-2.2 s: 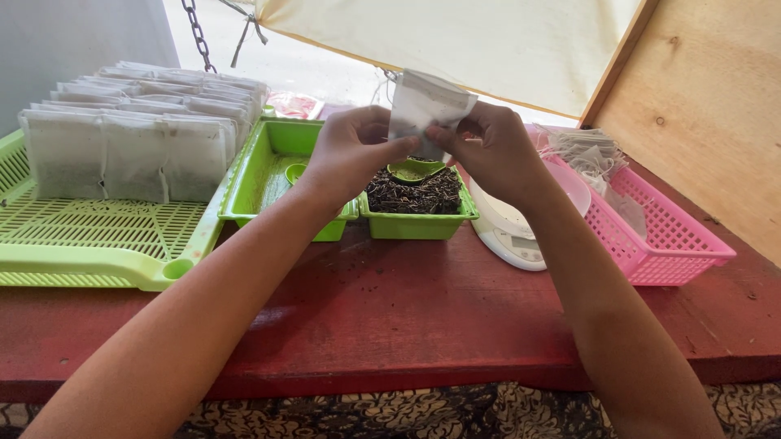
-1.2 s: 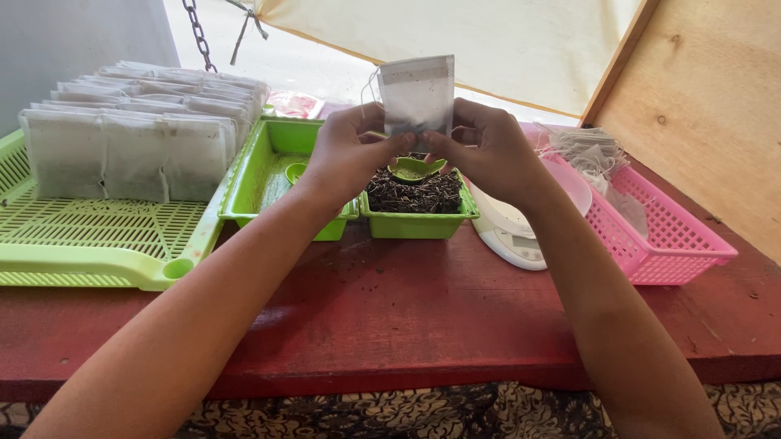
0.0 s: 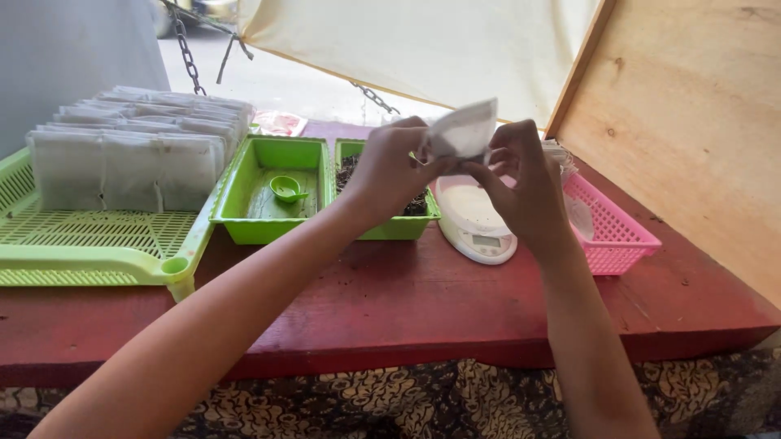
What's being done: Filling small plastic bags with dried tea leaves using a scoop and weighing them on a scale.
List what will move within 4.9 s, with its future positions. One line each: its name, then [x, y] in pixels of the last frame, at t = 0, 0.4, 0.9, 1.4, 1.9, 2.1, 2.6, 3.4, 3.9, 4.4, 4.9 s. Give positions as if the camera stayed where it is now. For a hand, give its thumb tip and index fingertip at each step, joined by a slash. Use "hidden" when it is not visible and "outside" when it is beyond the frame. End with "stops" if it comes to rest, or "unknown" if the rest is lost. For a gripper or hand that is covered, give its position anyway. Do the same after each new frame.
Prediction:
filled white tea bag: [461, 132] [499, 151] [489, 186] [484, 189] [484, 189] [484, 189] [484, 189] [484, 189] [484, 189] [484, 189] [490, 198]
left hand: [450, 157]/[441, 151] [489, 159]/[469, 152] [476, 181]/[472, 172] [466, 147]/[452, 128] [425, 149]/[430, 149] [445, 149]/[453, 138] [448, 158]/[440, 157] [440, 162]/[446, 148] [442, 160]/[448, 150] [445, 158]/[447, 150] [507, 171]/[475, 190]
right hand: [466, 166]/[499, 143] [512, 166]/[511, 162] [510, 179]/[509, 205] [529, 153]/[528, 173] [547, 153]/[537, 166] [546, 153]/[536, 165] [537, 160]/[529, 171] [532, 165]/[532, 171] [524, 173]/[524, 178] [517, 175]/[520, 189] [507, 156]/[500, 189]

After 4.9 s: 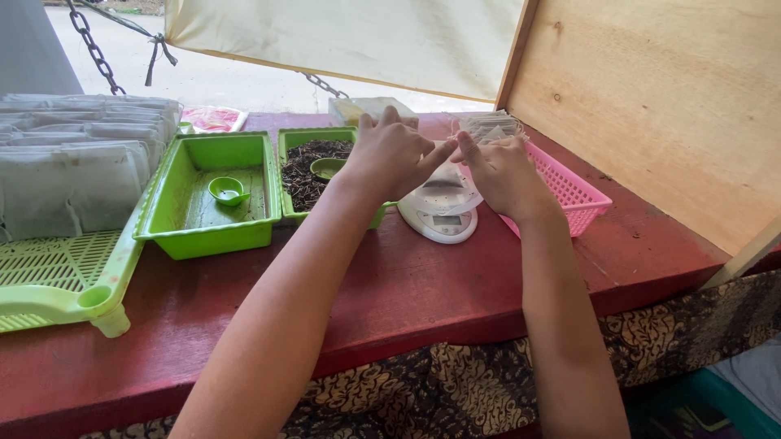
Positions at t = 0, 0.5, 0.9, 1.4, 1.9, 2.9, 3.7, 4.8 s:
filled white tea bag: [442, 176] [440, 168] [441, 167] [451, 139] [462, 100] [89, 188] [68, 204] [102, 194]
left hand: [454, 146]/[426, 169] [453, 154]/[419, 178] [456, 136]/[422, 179] [435, 135]/[423, 130] [450, 103]/[441, 110] [48, 191]/[47, 179] [57, 194]/[31, 229] [507, 154]/[498, 147]
right hand: [452, 130]/[451, 166] [444, 134]/[452, 178] [446, 133]/[457, 186] [467, 138]/[465, 126] [482, 106]/[487, 90] [97, 174]/[94, 165] [35, 202]/[43, 170] [530, 171]/[530, 163]

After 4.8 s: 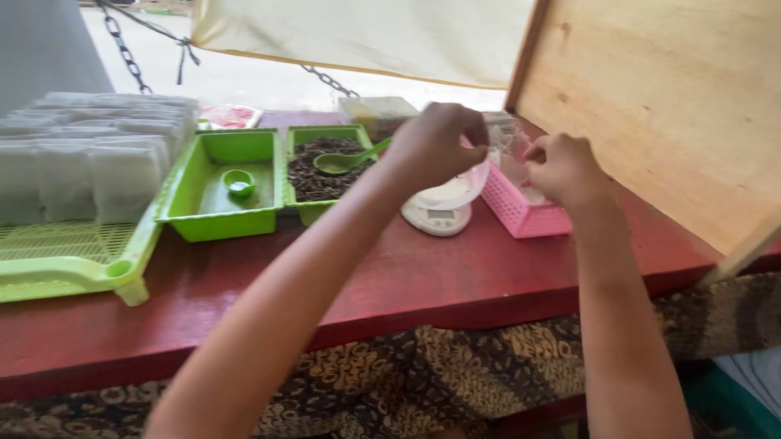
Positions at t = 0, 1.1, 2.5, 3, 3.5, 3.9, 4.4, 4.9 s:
white tea bag pouch: [515, 168] [555, 132] [319, 126] [328, 120] [308, 127] [309, 132] stops
left hand: [495, 153]/[487, 146] [539, 133]/[537, 131] [297, 164]/[313, 115] [318, 140]/[319, 116] [312, 132]/[306, 126] [305, 113]/[307, 113] [302, 114]/[312, 115] [290, 96]/[285, 86]
right hand: [524, 170]/[525, 162] [554, 157]/[550, 143] [328, 144]/[320, 117] [334, 109]/[341, 89] [316, 128]/[311, 102] [331, 123]/[324, 114] [332, 127]/[327, 119] [337, 134]/[336, 126]

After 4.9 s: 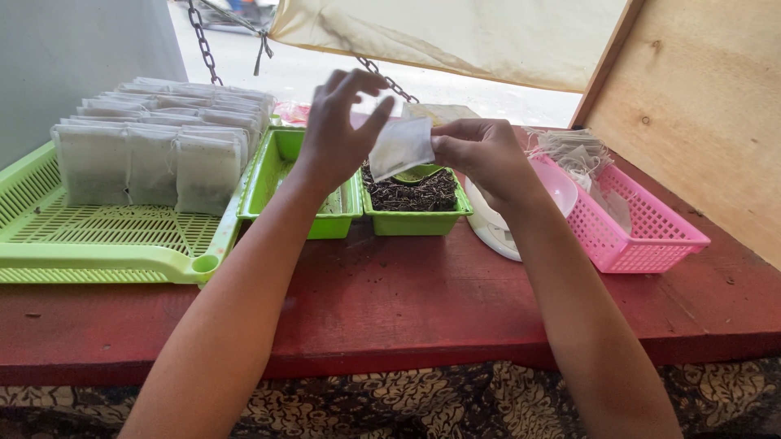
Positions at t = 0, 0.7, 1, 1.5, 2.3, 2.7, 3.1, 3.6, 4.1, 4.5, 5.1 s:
white tea bag pouch: [402, 146] [407, 144] [407, 150] [390, 133] [374, 123] [360, 112] [341, 103] [343, 103] stops
long-handled green spoon: [415, 176] [415, 176] [415, 176] [419, 171] [425, 158] [425, 138] [390, 157] [394, 147] [390, 158] [396, 153] [402, 159]
left hand: [390, 102]/[386, 91] [426, 179]/[419, 112] [423, 173]/[411, 135] [402, 145]/[392, 131] [379, 130]/[373, 125] [370, 115]/[360, 120] [349, 102]/[347, 108] [353, 103]/[347, 107] [355, 102]/[350, 111] stops
right hand: [431, 145]/[428, 136] [421, 150]/[420, 135] [412, 153]/[415, 137] [448, 162]/[441, 156] [441, 151]/[441, 142] [438, 139]/[441, 138] [409, 161]/[415, 154] [418, 156]/[424, 152] [413, 161]/[422, 155] [426, 154]/[424, 144] [432, 153]/[426, 148]

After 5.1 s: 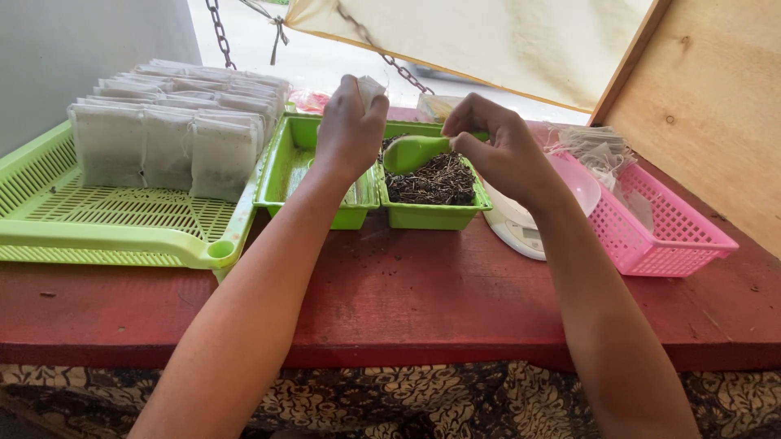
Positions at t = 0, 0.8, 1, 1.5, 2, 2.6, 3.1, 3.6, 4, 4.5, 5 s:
white tea bag pouch: [369, 94] [372, 96] [372, 97] [372, 98] [373, 97] [385, 105] [385, 107] stops
long-handled green spoon: [423, 150] [427, 158] [446, 133] [478, 123] [495, 146] [477, 132] [474, 151] [477, 158] [460, 155] [445, 166] [436, 166]
left hand: [380, 92]/[373, 101] [380, 97]/[374, 104] [380, 99]/[374, 105] [382, 99]/[376, 107] [383, 98]/[377, 105] [393, 110]/[380, 113] [396, 113]/[382, 114] [392, 115]/[383, 104] [392, 116]/[384, 105] stops
right hand: [456, 144]/[450, 139] [449, 160]/[441, 151] [472, 134]/[457, 126] [505, 104]/[511, 113] [523, 118]/[525, 131] [511, 115]/[508, 122] [497, 130]/[495, 141] [501, 129]/[502, 145] [486, 134]/[484, 140] [461, 160]/[457, 158] [450, 161]/[450, 161]

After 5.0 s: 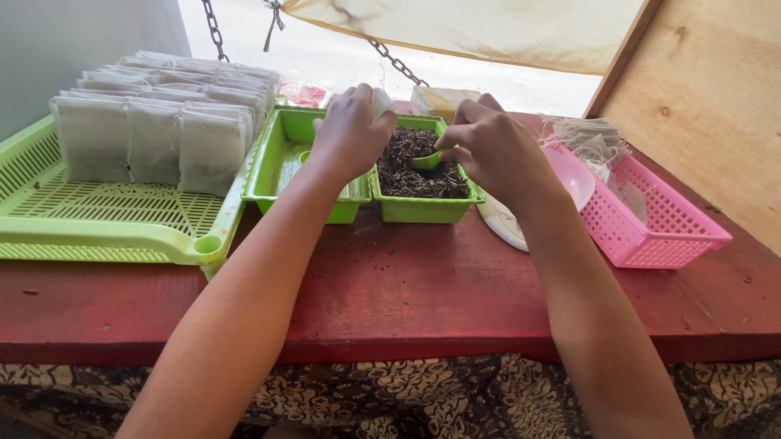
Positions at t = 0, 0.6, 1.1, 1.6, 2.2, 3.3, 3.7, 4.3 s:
white tea bag pouch: [381, 104] [383, 105] [387, 108] [394, 117] [399, 136] [413, 126] [402, 110] [391, 99]
long-handled green spoon: [431, 160] [430, 157] [433, 141] [442, 129] [438, 136] [432, 114] [432, 88] [446, 127]
left hand: [386, 112]/[376, 104] [389, 116]/[377, 106] [393, 117]/[383, 110] [401, 132]/[387, 113] [403, 154]/[395, 134] [428, 145]/[419, 122] [419, 124]/[408, 116] [402, 102]/[401, 99]
right hand: [444, 155]/[444, 155] [447, 155]/[447, 149] [449, 149]/[454, 145] [473, 135]/[472, 127] [469, 134]/[467, 124] [443, 119]/[443, 121] [457, 101]/[475, 97] [468, 130]/[466, 128]

